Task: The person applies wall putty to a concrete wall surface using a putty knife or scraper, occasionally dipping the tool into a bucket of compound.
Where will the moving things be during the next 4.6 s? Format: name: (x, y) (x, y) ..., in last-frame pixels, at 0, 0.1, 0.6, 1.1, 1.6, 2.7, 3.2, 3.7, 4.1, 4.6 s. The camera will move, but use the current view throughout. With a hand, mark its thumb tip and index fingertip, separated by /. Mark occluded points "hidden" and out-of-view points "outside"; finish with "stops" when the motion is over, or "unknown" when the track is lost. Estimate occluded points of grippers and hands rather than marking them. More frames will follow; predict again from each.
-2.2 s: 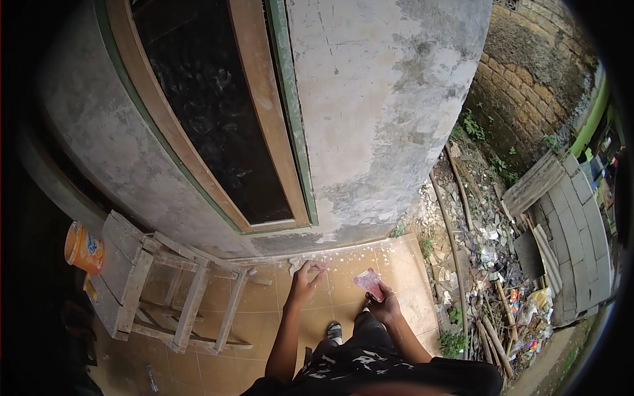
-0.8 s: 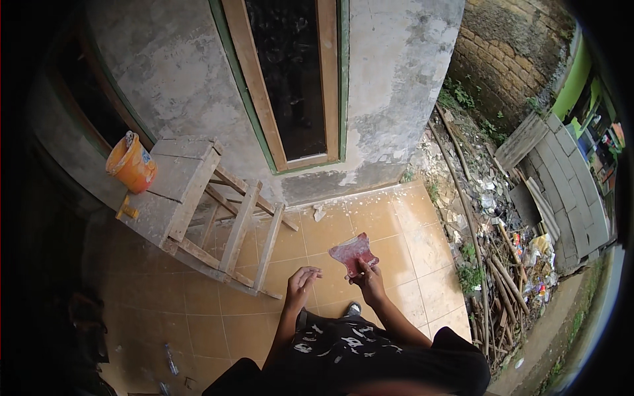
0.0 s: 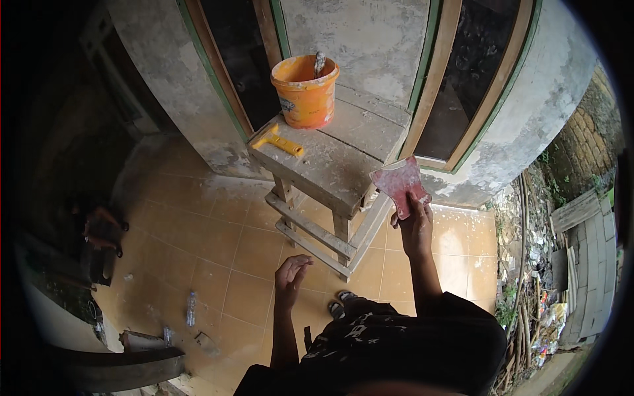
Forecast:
red plastic putty scraper: (400, 184) (393, 175) (395, 152) (387, 142) (389, 138) (295, 96) (289, 105) (288, 107) (289, 111) (294, 100)
orange putty bucket: (306, 92) (306, 92) (306, 92) (307, 91) (318, 96) (294, 97) (296, 98) (292, 97) (290, 98) (296, 92)
putty-crusted hand tool: (319, 65) (319, 65) (319, 65) (319, 65) (328, 72) (296, 69) (292, 76) (278, 78) (270, 81) (269, 77)
left hand: (306, 265)/(307, 261) (291, 257)/(292, 253) (258, 163)/(259, 148) (285, 97)/(281, 65) (289, 61)/(309, 67) (259, 85)/(280, 77) (258, 90)/(279, 81) (257, 89)/(277, 78) (255, 92)/(275, 81) (263, 84)/(280, 78)
right hand: (417, 197)/(406, 191) (410, 186)/(400, 181) (408, 162)/(400, 161) (399, 156)/(395, 153) (397, 153)/(392, 154) (303, 102)/(309, 101) (303, 111)/(306, 116) (303, 112)/(307, 115) (309, 109)/(311, 114) (311, 98)/(313, 92)

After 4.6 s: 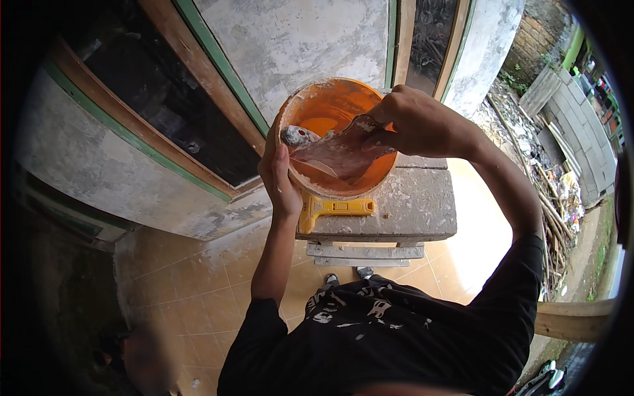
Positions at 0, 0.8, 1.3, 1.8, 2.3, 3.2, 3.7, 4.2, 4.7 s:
red plastic putty scraper: (343, 150) (390, 78) (433, 128) (411, 188) (237, 298) (168, 281) (157, 257) (142, 225) (140, 214)
orange putty bucket: (336, 139) (321, 128) stops
putty-crusted hand tool: (300, 137) (292, 120) (287, 118) (287, 118) (287, 118) hidden hidden hidden hidden
left hand: (277, 146)/(287, 124) (259, 113)/(272, 105) (252, 159)/(255, 143) (287, 238)/(278, 215) (238, 329)/(242, 322) (178, 298)/(179, 295) (164, 274)/(165, 271) (149, 239)/(151, 237) (146, 228)/(148, 227)
right hand: (371, 140)/(365, 130) (413, 86)/(402, 94) (452, 140)/(441, 141) (432, 206)/(419, 207) (253, 306)/(250, 305) (176, 291)/(181, 296) (162, 268)/(163, 270) (146, 235)/(146, 237) (140, 222)/(141, 222)

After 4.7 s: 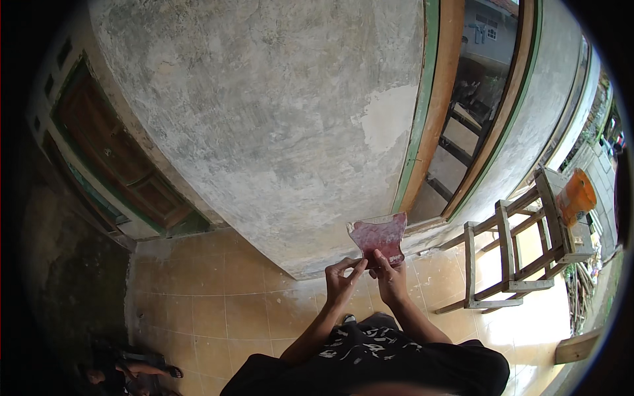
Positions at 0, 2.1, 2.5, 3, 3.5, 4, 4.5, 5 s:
red plastic putty scraper: (379, 239) (478, 90) outside outside (366, 18) (350, 14) (339, 12) outside
left hand: (363, 262)/(365, 261) (320, 31)/outside (328, 32)/outside (328, 31)/outside (288, 13)/outside (247, 25)/outside (254, 25)/outside (257, 25)/outside
right hand: (377, 252)/(375, 252) (484, 108)/(478, 108) (459, 8)/(452, 8) outside (387, 19)/(374, 3) (373, 16)/outside (362, 19)/(347, 1) (393, 3)/outside

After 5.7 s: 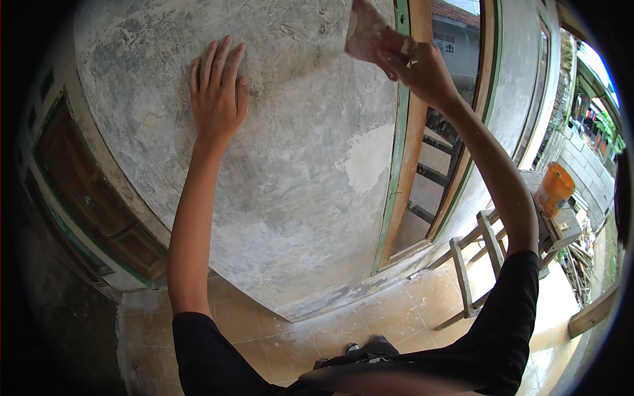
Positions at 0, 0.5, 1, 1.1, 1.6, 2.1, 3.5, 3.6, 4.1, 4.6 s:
red plastic putty scraper: (372, 38) (341, 71) (318, 92) (320, 104) (367, 21) (364, 92) (370, 18) (366, 34) (312, 72) (331, 156)
right hand: (381, 61)/(386, 59) (356, 91)/(348, 69) (336, 112)/(317, 87) (340, 121)/(321, 96) (379, 37)/(359, 29) (374, 104)/(364, 90) (383, 29)/(376, 19) (384, 46)/(376, 34) (333, 78)/(326, 70) (343, 169)/(336, 160)

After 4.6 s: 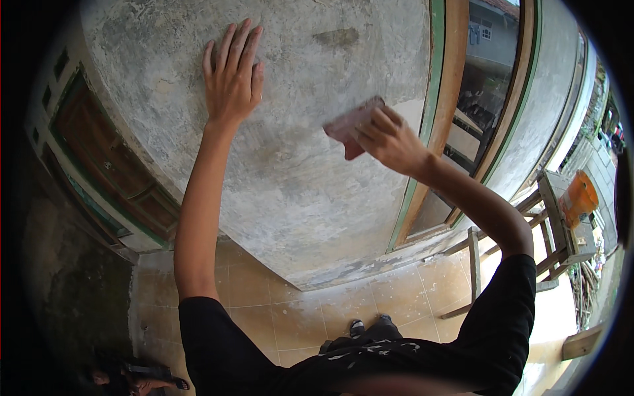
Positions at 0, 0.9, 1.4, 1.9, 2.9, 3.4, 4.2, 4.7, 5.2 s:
red plastic putty scraper: (353, 126) (340, 150) (339, 175) (345, 213) (415, 175) (382, 185) (390, 174) (397, 194) (389, 196)
left hand: (259, 61)/(261, 29) (283, 123)/(291, 96) (280, 122)/(288, 94) (280, 123)/(289, 97) (288, 167)/(290, 144) stops
right hand: (364, 140)/(357, 130) (350, 172)/(338, 151) (352, 189)/(337, 170) (357, 219)/(345, 208) (415, 186)/(419, 173) (385, 199)/(385, 182) (396, 177)/(395, 176) (403, 196)/(401, 197) (394, 195)/(392, 197)

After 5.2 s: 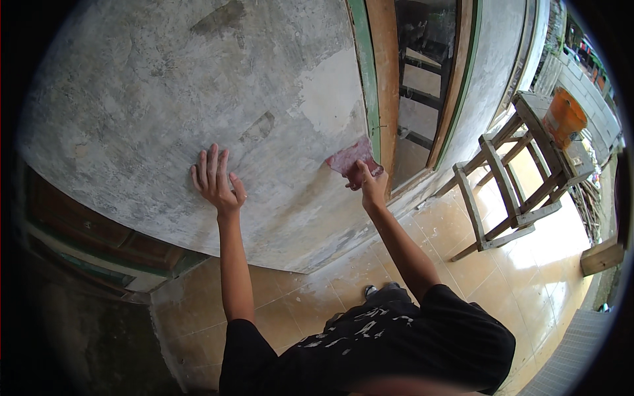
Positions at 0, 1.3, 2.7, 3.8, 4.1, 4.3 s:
red plastic putty scraper: (354, 162) (352, 172) outside (263, 133) (266, 134) (281, 153)
left hand: (230, 172)/(224, 149) (229, 169)/(226, 148) (191, 137)/(169, 114) stops
right hand: (359, 160)/(358, 163) (360, 163)/(357, 165) outside (284, 138)/(274, 128) (284, 147)/(265, 134) (296, 164)/(277, 153)

